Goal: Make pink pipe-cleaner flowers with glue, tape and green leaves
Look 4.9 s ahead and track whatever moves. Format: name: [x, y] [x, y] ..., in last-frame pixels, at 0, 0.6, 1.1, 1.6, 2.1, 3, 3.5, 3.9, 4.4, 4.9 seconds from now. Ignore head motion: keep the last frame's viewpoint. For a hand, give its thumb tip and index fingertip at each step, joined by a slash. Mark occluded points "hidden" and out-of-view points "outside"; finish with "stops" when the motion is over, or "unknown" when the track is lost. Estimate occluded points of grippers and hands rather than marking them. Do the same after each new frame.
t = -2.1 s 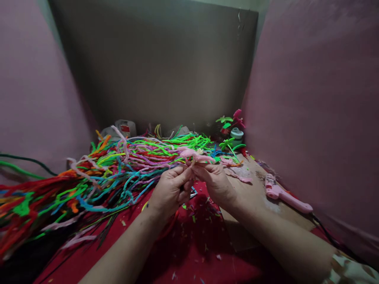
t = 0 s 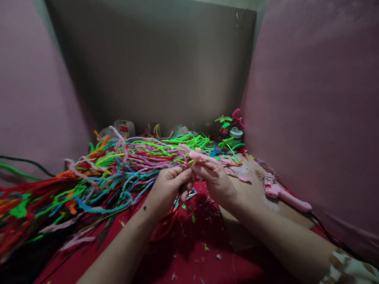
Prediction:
pink pipe-cleaner flower: [197, 156] [195, 159] [194, 157] [195, 156] [195, 156] [195, 164] [196, 162] [193, 158] [192, 157] [196, 159]
left hand: [193, 169]/[191, 183] [190, 175]/[191, 175] [188, 170]/[189, 177] [192, 169]/[188, 178] [192, 170]/[189, 182] [179, 184]/[192, 178] [190, 175]/[194, 174] [192, 170]/[188, 181] [193, 174]/[191, 179] [194, 175]/[192, 176]
right hand: [194, 167]/[191, 165] [193, 168]/[189, 169] [191, 169]/[184, 170] [193, 168]/[186, 172] [191, 166]/[185, 161] [194, 172]/[189, 173] [194, 171]/[190, 173] [194, 166]/[192, 180] [192, 168]/[184, 168] [193, 166]/[187, 174]

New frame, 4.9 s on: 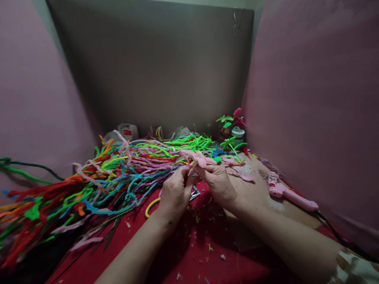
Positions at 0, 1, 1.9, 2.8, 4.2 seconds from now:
left hand: [197, 176]/[194, 177] [194, 168]/[191, 178] [193, 170]/[193, 180] [197, 176]/[196, 175] [200, 178]/[194, 185]
right hand: [195, 167]/[189, 175] [193, 171]/[188, 174] [193, 169]/[186, 169] [195, 170]/[191, 171] [196, 169]/[197, 176]

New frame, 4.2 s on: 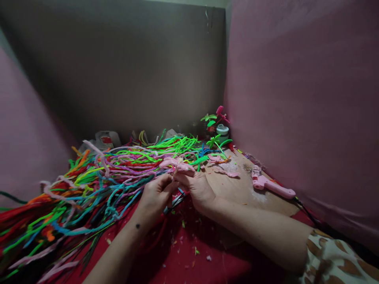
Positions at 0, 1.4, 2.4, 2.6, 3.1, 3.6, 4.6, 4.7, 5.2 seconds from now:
left hand: [181, 182]/[176, 191] [176, 176]/[173, 183] [175, 180]/[177, 186] [175, 180]/[179, 186] [176, 179]/[177, 185] [174, 173]/[175, 181] [178, 176]/[173, 188] [178, 176]/[172, 189] [174, 179]/[172, 186]
right hand: [175, 175]/[178, 181] [175, 175]/[169, 172] [174, 174]/[175, 176] [174, 175]/[174, 177] [174, 174]/[173, 170] [176, 174]/[173, 176] [173, 175]/[169, 174] [173, 174]/[172, 180] [172, 175]/[168, 177]

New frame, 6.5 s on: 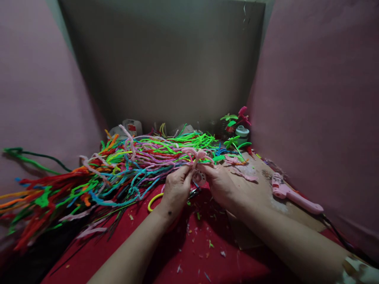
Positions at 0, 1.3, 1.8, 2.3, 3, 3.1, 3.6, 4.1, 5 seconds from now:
pink pipe-cleaner flower: [197, 155] [204, 156] [204, 156] [207, 155] [202, 155] [201, 154] [202, 155] [200, 157] [220, 151]
left hand: [195, 172]/[197, 177] [199, 169]/[198, 178] [194, 175]/[198, 182] [197, 173]/[197, 171] [196, 169]/[198, 175] [198, 167]/[198, 173] [198, 169]/[197, 178] [196, 173]/[197, 180] [198, 142]/[195, 140]

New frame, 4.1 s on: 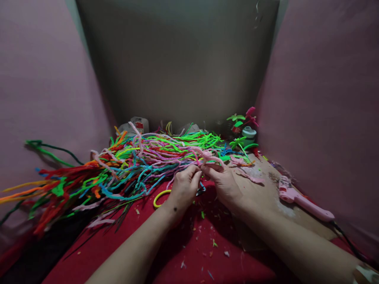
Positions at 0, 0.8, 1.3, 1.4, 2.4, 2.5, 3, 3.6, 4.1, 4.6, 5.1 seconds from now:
pink pipe-cleaner flower: [206, 155] [227, 151] [232, 148] [232, 148] [232, 152] [229, 154] [216, 160] [213, 161] [212, 163] [214, 161] [217, 163]
left hand: [202, 172]/[202, 179] [204, 140]/[201, 139] [203, 128]/[201, 127] [202, 129]/[201, 129] [220, 160]/[215, 160] [219, 173]/[215, 169] [204, 174]/[207, 180] [208, 174]/[206, 183] [205, 180]/[208, 182] [209, 175]/[208, 185] [209, 177]/[209, 187]
right hand: [203, 166]/[203, 164] [223, 162]/[224, 162] [226, 158]/[227, 159] [226, 158]/[227, 158] [225, 160]/[224, 162] [223, 162]/[222, 163] [212, 172]/[207, 171] [211, 174]/[207, 174] [209, 172]/[209, 176] [210, 173]/[207, 179] [210, 172]/[208, 174]

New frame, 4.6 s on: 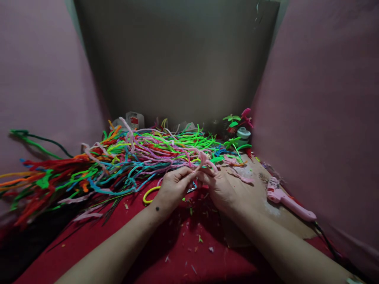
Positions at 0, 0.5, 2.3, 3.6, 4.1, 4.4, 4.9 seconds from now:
pink pipe-cleaner flower: [204, 160] [207, 162] [198, 186] [217, 161] [212, 158] [212, 154] [209, 157]
left hand: [198, 174]/[197, 184] [199, 175]/[198, 185] [194, 166]/[185, 177] [208, 183]/[203, 173] [202, 173]/[202, 181] [207, 170]/[202, 178] [203, 172]/[202, 178]
right hand: [199, 172]/[196, 177] [200, 170]/[198, 172] [197, 189]/[194, 197] [205, 168]/[205, 174] [203, 170]/[199, 169] [204, 169]/[201, 171] [201, 171]/[196, 162]

